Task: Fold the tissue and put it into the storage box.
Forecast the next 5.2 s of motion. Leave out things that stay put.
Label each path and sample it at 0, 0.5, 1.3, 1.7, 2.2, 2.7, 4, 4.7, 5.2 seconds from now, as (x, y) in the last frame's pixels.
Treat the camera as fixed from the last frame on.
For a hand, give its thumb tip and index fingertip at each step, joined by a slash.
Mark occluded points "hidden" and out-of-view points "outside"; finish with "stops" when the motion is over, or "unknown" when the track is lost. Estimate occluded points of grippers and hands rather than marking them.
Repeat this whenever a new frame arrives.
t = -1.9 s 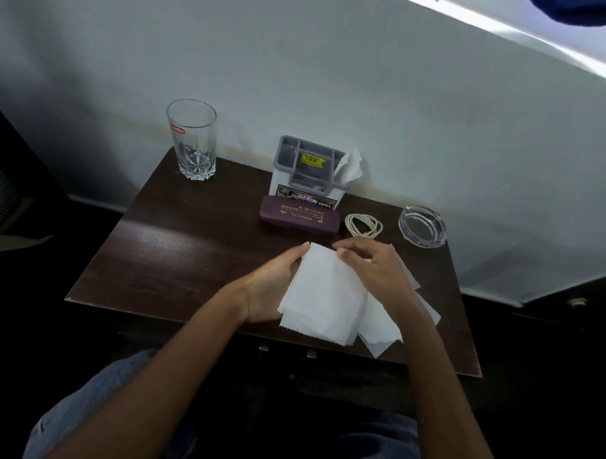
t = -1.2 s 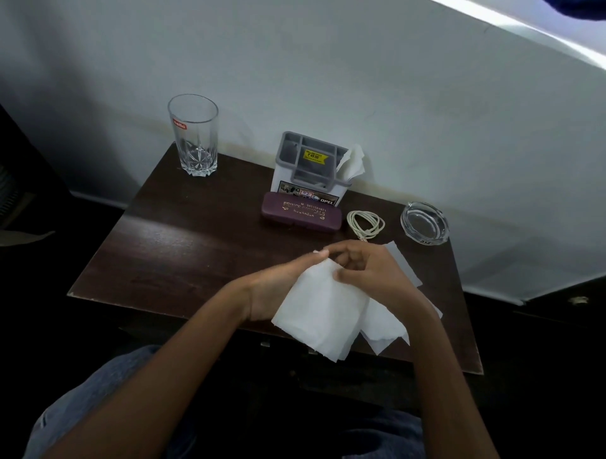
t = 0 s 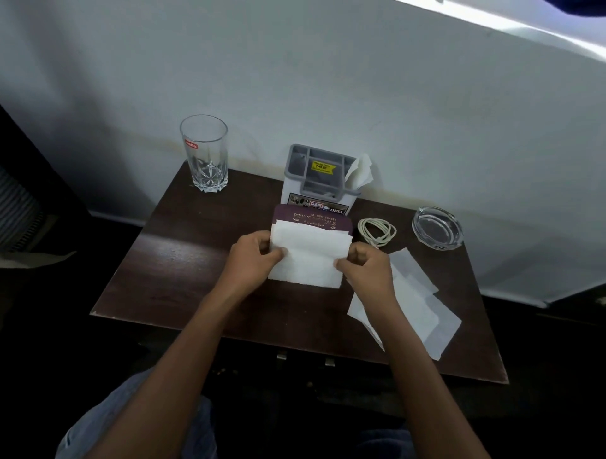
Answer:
white tissue: (309, 254) (317, 256) (325, 262) (339, 223) (328, 147) (326, 153) (332, 151) stops
white tissue: hidden hidden hidden hidden hidden hidden (395, 320) (393, 330) (348, 321)
left hand: (285, 247)/(288, 237) (292, 251)/(298, 243) (300, 254)/(299, 241) (282, 229)/(283, 215) (274, 219)/(286, 225) (281, 227)/(293, 229) (303, 250)/(312, 250) (315, 268)/(327, 270) (320, 251)/(347, 283)
right hand: (336, 265)/(336, 262) (347, 264)/(345, 254) (342, 260)/(346, 247) (362, 217)/(360, 208) (342, 132)/(330, 132) (339, 137)/(332, 119) (400, 284)/(392, 281) (384, 304)/(380, 303) (331, 302)/(323, 295)

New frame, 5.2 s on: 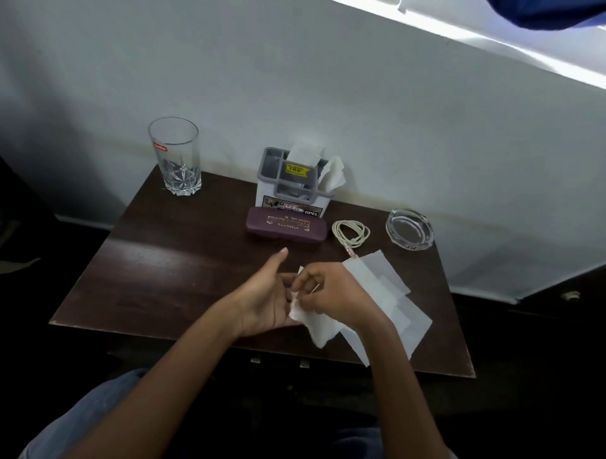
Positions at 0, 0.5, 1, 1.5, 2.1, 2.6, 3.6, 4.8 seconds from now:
white tissue: (317, 322) (301, 293) (287, 285) (285, 286) (283, 286) (284, 288) (292, 287) (279, 281)
white tissue: hidden (363, 334) (363, 334) (363, 334) (363, 334) (361, 332) (296, 286) (280, 279)
left hand: (291, 253)/(320, 284) (298, 280)/(301, 276) (292, 266)/(292, 266) (288, 264)/(287, 268) (287, 265)/(287, 268) (288, 266)/(289, 270) (273, 247)/(304, 261) (271, 270)/(274, 264)
right hand: (302, 304)/(293, 296) (393, 275)/(386, 276) (346, 319)/(357, 313) (344, 315)/(349, 313) (351, 309)/(354, 311) (339, 316)/(347, 315) (293, 272)/(293, 273) (348, 299)/(347, 300)

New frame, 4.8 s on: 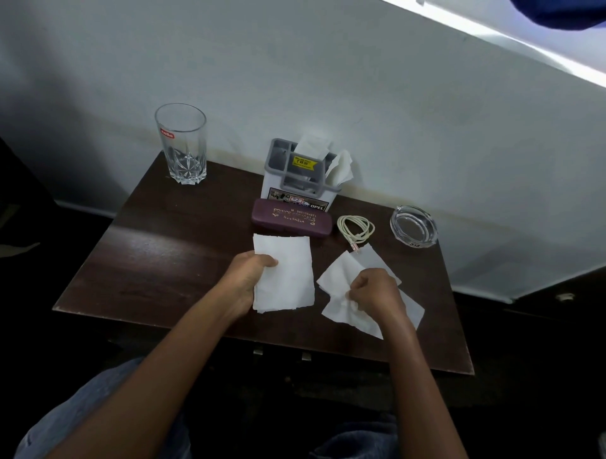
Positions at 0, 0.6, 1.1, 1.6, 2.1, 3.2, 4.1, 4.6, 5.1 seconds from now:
white tissue: (284, 274) (283, 273) (300, 286) (296, 283) (308, 283) (287, 278) (304, 283) (307, 275) (305, 262)
white tissue: (286, 273) (284, 271) (301, 285) hidden hidden hidden hidden hidden hidden
white tissue: (369, 265) (364, 263) (353, 278) (308, 279) (311, 283) (289, 275) hidden hidden hidden
white tissue: (411, 311) (411, 311) (411, 311) (411, 311) (411, 311) (392, 315) (307, 283) (317, 272) (308, 256)
left hand: (276, 263)/(279, 257) (275, 262)/(280, 256) (287, 262)/(303, 268) (285, 242)/(312, 255) (296, 267)/(308, 267) (282, 265)/(284, 260) (297, 253)/(311, 257) (290, 247)/(308, 249) (270, 224)/(306, 226)
right hand: (352, 294)/(351, 295) (352, 286)/(346, 290) (355, 275)/(358, 277) (317, 304)/(313, 305) (348, 266)/(345, 258) (379, 300)/(384, 303) (351, 244)/(350, 250) (354, 263)/(357, 262) (347, 255)/(353, 250)

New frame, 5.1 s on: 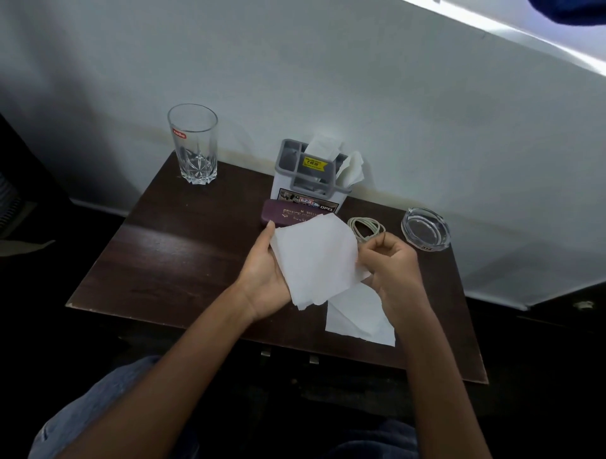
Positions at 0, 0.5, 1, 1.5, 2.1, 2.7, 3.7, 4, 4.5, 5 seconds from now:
white tissue: (314, 263) (322, 267) (319, 270) (321, 275) (319, 329) (331, 262) (325, 263) (326, 255) (319, 155) (291, 151)
white tissue: (320, 258) (328, 264) (321, 268) (321, 273) hidden hidden hidden hidden hidden hidden
left hand: (279, 224)/(315, 228) (284, 229)/(326, 240) (301, 237)/(327, 242) (317, 259)/(326, 255) (319, 315)/(337, 308) (310, 264)/(308, 256) (294, 238)/(316, 247) (301, 247)/(307, 243) (261, 216)/(262, 202) (258, 222)/(266, 213)
right hand: (356, 257)/(363, 253) (351, 255)/(345, 236) (339, 260)/(330, 237) (348, 228)/(331, 235) (330, 292)/(325, 278) (357, 261)/(364, 256) (353, 248)/(346, 251) (345, 249)/(352, 236) (340, 149)/(341, 145) (300, 143)/(303, 129)

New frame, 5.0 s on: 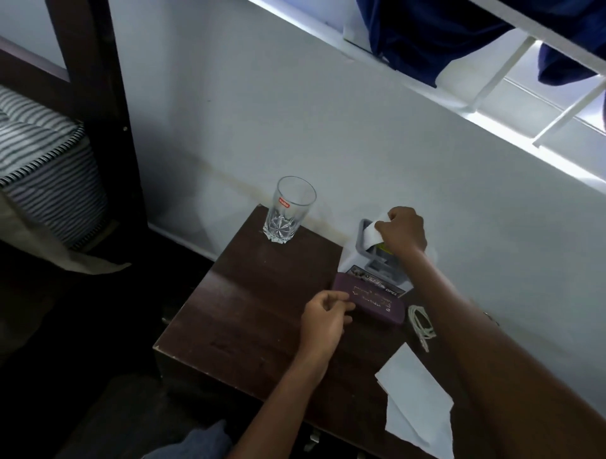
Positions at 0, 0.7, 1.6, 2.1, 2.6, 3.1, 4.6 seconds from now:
white tissue: (415, 390) (415, 390) (404, 396) (386, 355) (388, 358) (390, 358) (357, 329)
white tissue: (415, 429) (415, 429) (415, 429) (415, 429) (415, 429) (415, 429) (437, 418)
left hand: (341, 301)/(350, 294) (354, 314)/(364, 313) (385, 327)/(395, 351) (380, 342)/(386, 337) (383, 337)/(397, 330) (384, 341)/(397, 328) (359, 313)/(365, 314)
right hand: (385, 231)/(396, 223) (418, 377)/(412, 377) (399, 363)/(403, 369) (435, 343)/(432, 342) (406, 348)/(408, 352) (409, 347)/(406, 348) (473, 401)/(478, 390)

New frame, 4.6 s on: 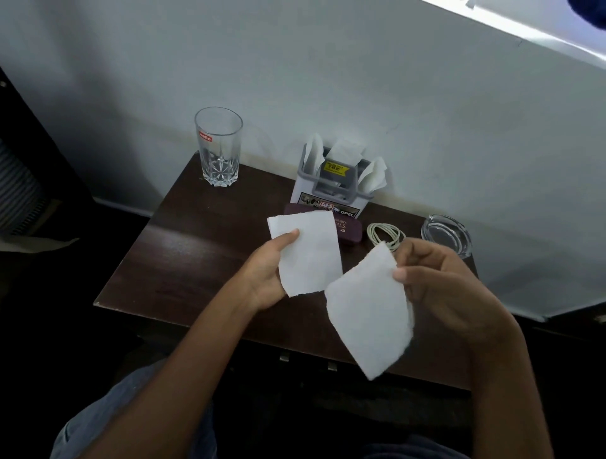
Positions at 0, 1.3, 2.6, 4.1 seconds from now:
white tissue: (307, 253) (332, 266) (343, 303) (339, 265)
white tissue: (370, 310) (334, 268) (343, 303) (339, 265)
left hand: (302, 235)/(313, 237) (325, 249)/(342, 250) (339, 303)/(344, 300) (305, 239)/(320, 249)
right hand: (393, 284)/(402, 274) (370, 250)/(370, 248) (354, 280)/(359, 275) (365, 257)/(359, 256)

